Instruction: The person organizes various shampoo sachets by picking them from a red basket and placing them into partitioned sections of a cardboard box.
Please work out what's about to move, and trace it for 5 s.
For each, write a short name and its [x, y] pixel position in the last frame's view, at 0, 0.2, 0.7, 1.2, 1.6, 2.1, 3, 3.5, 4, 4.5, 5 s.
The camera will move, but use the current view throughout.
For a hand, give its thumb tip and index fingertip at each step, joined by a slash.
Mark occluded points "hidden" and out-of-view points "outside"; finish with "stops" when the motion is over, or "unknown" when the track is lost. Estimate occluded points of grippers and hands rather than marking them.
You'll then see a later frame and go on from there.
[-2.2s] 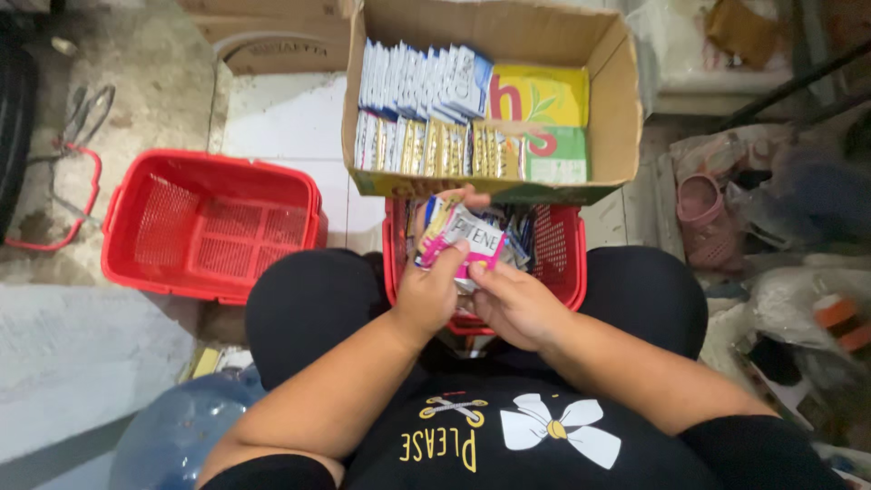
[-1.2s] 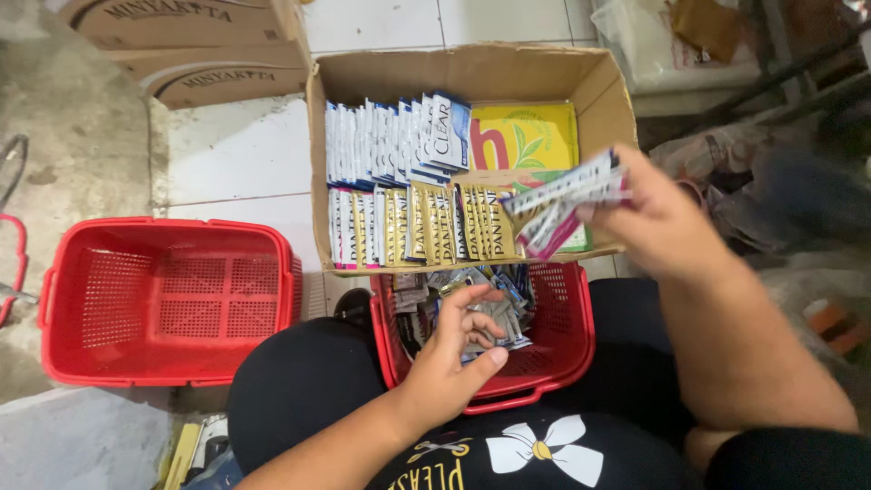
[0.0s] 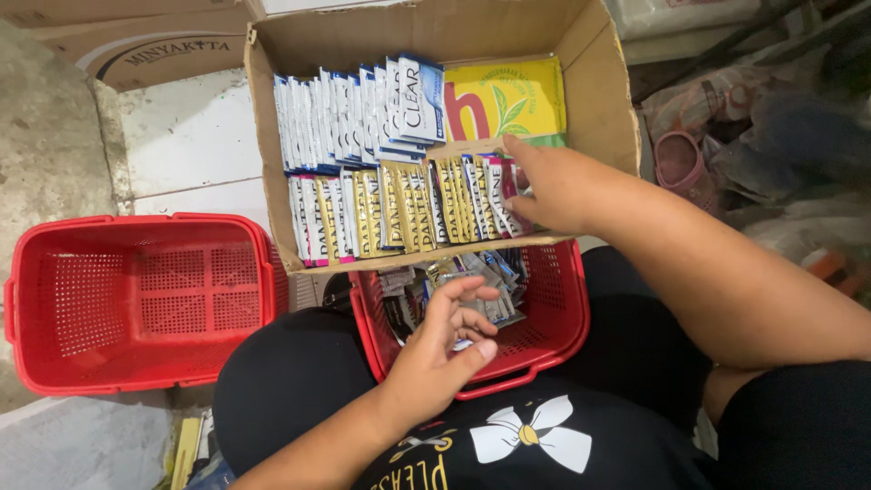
bunch of Pantene sachets with pink front: [506, 195] [508, 198] [552, 196] stops
gold Pantene sachet: hidden hidden hidden hidden [441, 290] [453, 303] [410, 320] [417, 339] [395, 334] [387, 333] [430, 316]
black and white Pantene sachet: hidden hidden hidden hidden hidden [458, 272] [462, 290] [472, 365] [456, 338] [444, 322] [456, 330]
left hand: [489, 350]/[482, 284] [471, 325]/[473, 283] [372, 306]/[388, 282] [331, 389]/[340, 364] [362, 341]/[366, 322] [417, 343]/[421, 317] [402, 327]/[399, 307] [397, 342]/[404, 305] [420, 351]/[394, 310] [420, 354]/[387, 313] [416, 348]/[427, 311]
right hand: [515, 205]/[509, 139] [519, 201]/[513, 147] [538, 320]/[522, 305] [472, 303]/[482, 241] [466, 305]/[458, 274] [485, 297]/[478, 270] [487, 293]/[486, 285] [500, 356]/[505, 359] [505, 351]/[495, 366] [483, 323]/[474, 298] [488, 304]/[482, 292]

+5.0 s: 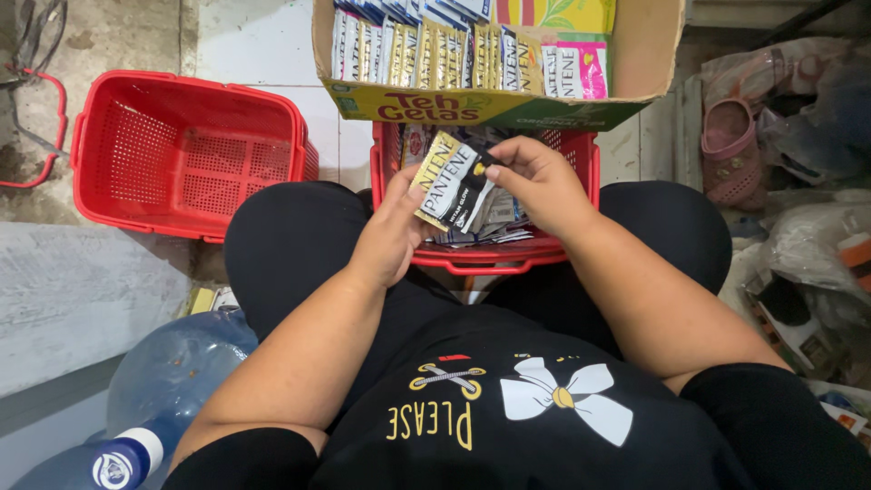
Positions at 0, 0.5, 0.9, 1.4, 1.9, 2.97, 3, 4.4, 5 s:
gold Pantene sachet: [435, 166] [339, 157] [318, 150] [340, 148] [412, 159] [346, 147] [346, 147] [357, 150] [371, 153]
black and white Pantene sachet: [457, 189] [374, 171] [346, 161] [363, 161] [418, 182] [358, 145] [359, 145] hidden hidden
pink and white Pantene sachet: hidden hidden hidden [472, 201] [443, 204] [382, 177] [383, 177] [420, 190] [430, 189]
black and white Pantene sachet: hidden hidden [419, 203] [419, 203] hidden hidden hidden [389, 175] [395, 181]
black and white Pantene sachet: hidden hidden hidden hidden hidden hidden hidden [437, 238] [462, 222]
left hand: [417, 187]/[434, 168] [355, 175]/[353, 147] [341, 173]/[348, 146] [354, 171]/[360, 150] [376, 174]/[413, 166] [336, 170]/[358, 150] [334, 169]/[359, 149] [359, 183]/[369, 164] [379, 187]/[380, 165]
right hand: [492, 172]/[488, 160] [460, 206]/[454, 181] [441, 226]/[448, 208] [483, 191]/[465, 185] [472, 185]/[468, 172] [442, 208]/[437, 199] [445, 208]/[440, 200] [457, 259]/[434, 232] [494, 201]/[477, 178]

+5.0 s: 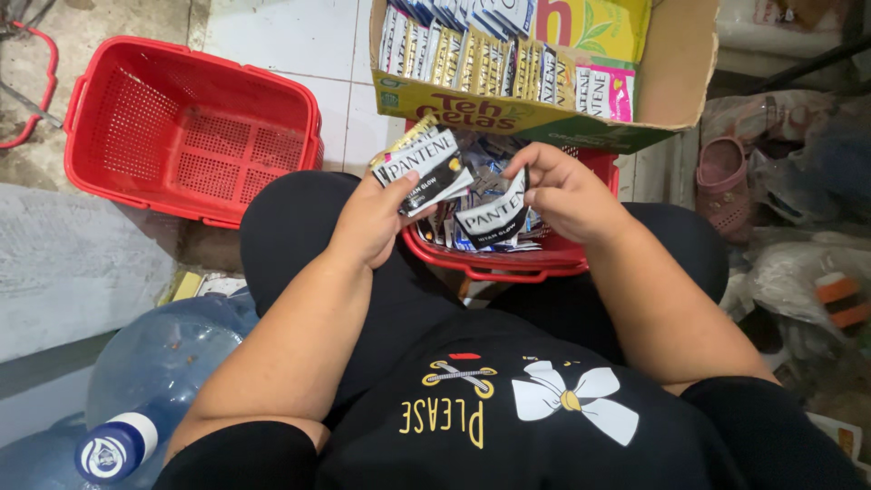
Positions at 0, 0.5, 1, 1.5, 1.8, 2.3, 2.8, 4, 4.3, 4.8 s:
bunch of Pantene sachets with pink front: [603, 94] [603, 94] [603, 94] [603, 94] [603, 94] [603, 94] [603, 94] [603, 94] [625, 84] [595, 75]
gold Pantene sachet: [406, 139] [431, 146] [463, 175] [458, 182] [481, 164] [674, 6] [650, 2] outside outside hidden
black and white Pantene sachet: [493, 216] [458, 190] [478, 194] [475, 199] [509, 175] [714, 16] [686, 14] [717, 3] [721, 1] [625, 72]
left hand: [412, 174]/[411, 152] [442, 193]/[438, 154] [491, 221]/[463, 166] [491, 252]/[451, 191] [506, 275]/[472, 173] [590, 55]/[594, 9] [599, 80]/[597, 56] [611, 86]/[616, 72] [616, 67]/[618, 56] [567, 74]/[578, 60]
right hand: [527, 199]/[513, 174] [484, 190]/[500, 158] [502, 193]/[477, 177] [475, 205]/[453, 179] [517, 176]/[495, 136] [728, 27]/outside [706, 22]/[701, 5] [737, 17]/outside [740, 16]/outside [661, 92]/[629, 68]

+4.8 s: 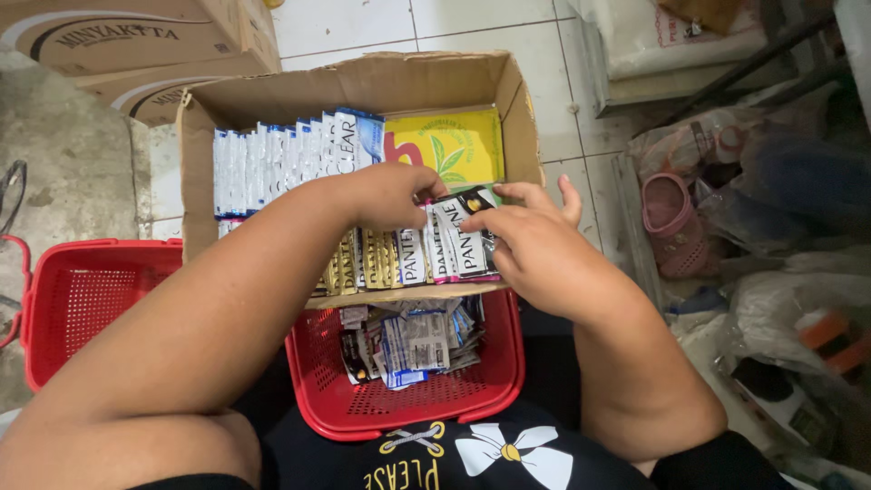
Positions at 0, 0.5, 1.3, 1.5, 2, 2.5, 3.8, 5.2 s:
black and white Pantene sachet: [468, 233] [468, 233] [488, 227] stops
bunch of blue Clear sachets: hidden hidden hidden hidden hidden hidden [353, 372] [366, 314]
left hand: [427, 226]/[444, 197] [454, 221]/[429, 206] [479, 257]/[492, 191] [481, 267]/[491, 193] [473, 268]/[496, 203] [447, 259]/[438, 178] [158, 343]/[165, 324] [323, 317]/[358, 283]
right hand: [504, 252]/[468, 233] [501, 255]/[472, 231] [523, 199]/[506, 176] [519, 199]/[504, 176] [514, 210]/[502, 179] [500, 223]/[481, 191] [398, 360]/[381, 365] [415, 329]/[410, 301]

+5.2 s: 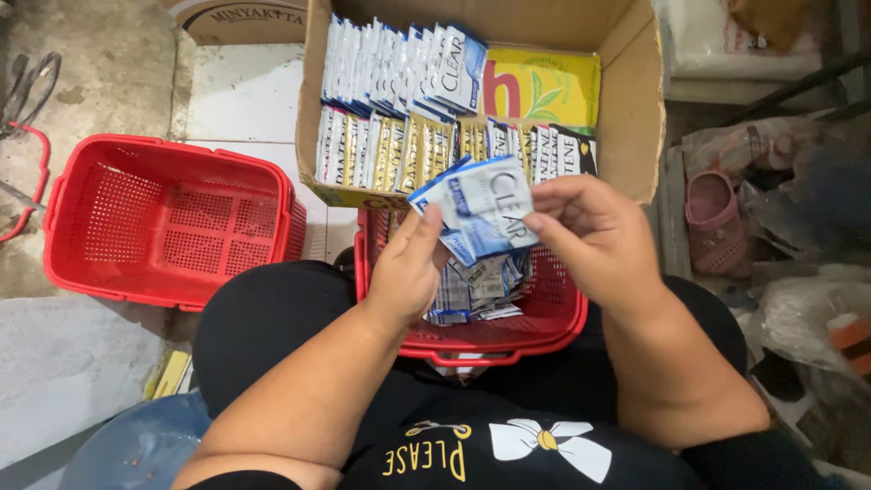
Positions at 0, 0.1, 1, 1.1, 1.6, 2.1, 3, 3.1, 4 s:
bunch of blue Clear sachets: [476, 208] [474, 222] [342, 222] [338, 222] [334, 221] [429, 263] [316, 218] [311, 218] [324, 218]
blue and white Clear sachet: hidden hidden hidden hidden [434, 311] [446, 266] [319, 219] [314, 218] [327, 219]
left hand: [429, 209]/[460, 187] [442, 217]/[468, 192] [335, 216]/[353, 170] [332, 215]/[351, 175] [323, 216]/[348, 172] [396, 282]/[442, 214] [276, 196]/[298, 145] [272, 200]/[284, 143] [251, 207]/[310, 146]
right hand: [533, 221]/[533, 194] [523, 222]/[527, 196] [472, 294]/[443, 252] [472, 292]/[444, 252] [453, 314]/[439, 289] [482, 257]/[523, 208] [443, 271]/[438, 207] [446, 268]/[440, 209] [484, 297]/[489, 288]

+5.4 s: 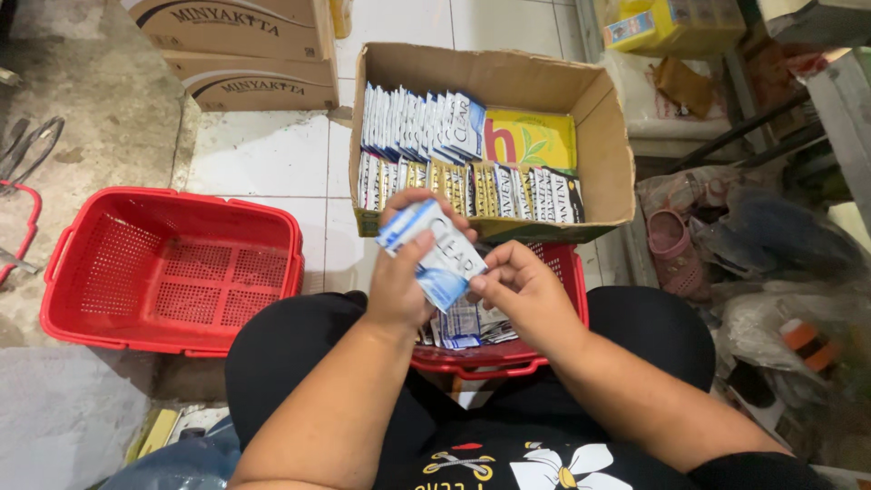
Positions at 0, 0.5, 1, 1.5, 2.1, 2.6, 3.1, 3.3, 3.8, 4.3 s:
bunch of blue Clear sachets: [433, 253] [366, 224] [378, 232] [414, 241] [495, 293] [394, 246] [387, 247] [389, 246] [390, 244] [405, 247]
blue and white Clear sachet: [438, 259] [369, 226] [380, 234] [416, 243] hidden hidden hidden hidden hidden hidden
blue and white Clear sachet: hidden hidden hidden [487, 327] [504, 297] [400, 249] [392, 250] [395, 248] [394, 246] [409, 249]
blue and white Clear sachet: hidden hidden hidden hidden hidden hidden [496, 316] [496, 319] [494, 325] [485, 296]
left hand: [427, 234]/[423, 192] [297, 191]/[340, 157] [325, 202]/[362, 161] [352, 230]/[405, 172] [503, 275]/[510, 230] [384, 230]/[370, 177] [370, 231]/[362, 181] [372, 229]/[367, 180] [374, 228]/[371, 180] [392, 225]/[393, 174]
right hand: [477, 281]/[485, 271] [497, 324]/[489, 305] [481, 281]/[469, 261] [516, 313]/[513, 300] [524, 277]/[551, 241] [507, 316]/[493, 286] [505, 308]/[499, 297] [515, 312]/[504, 304] [510, 327]/[515, 306] [512, 325]/[499, 315]

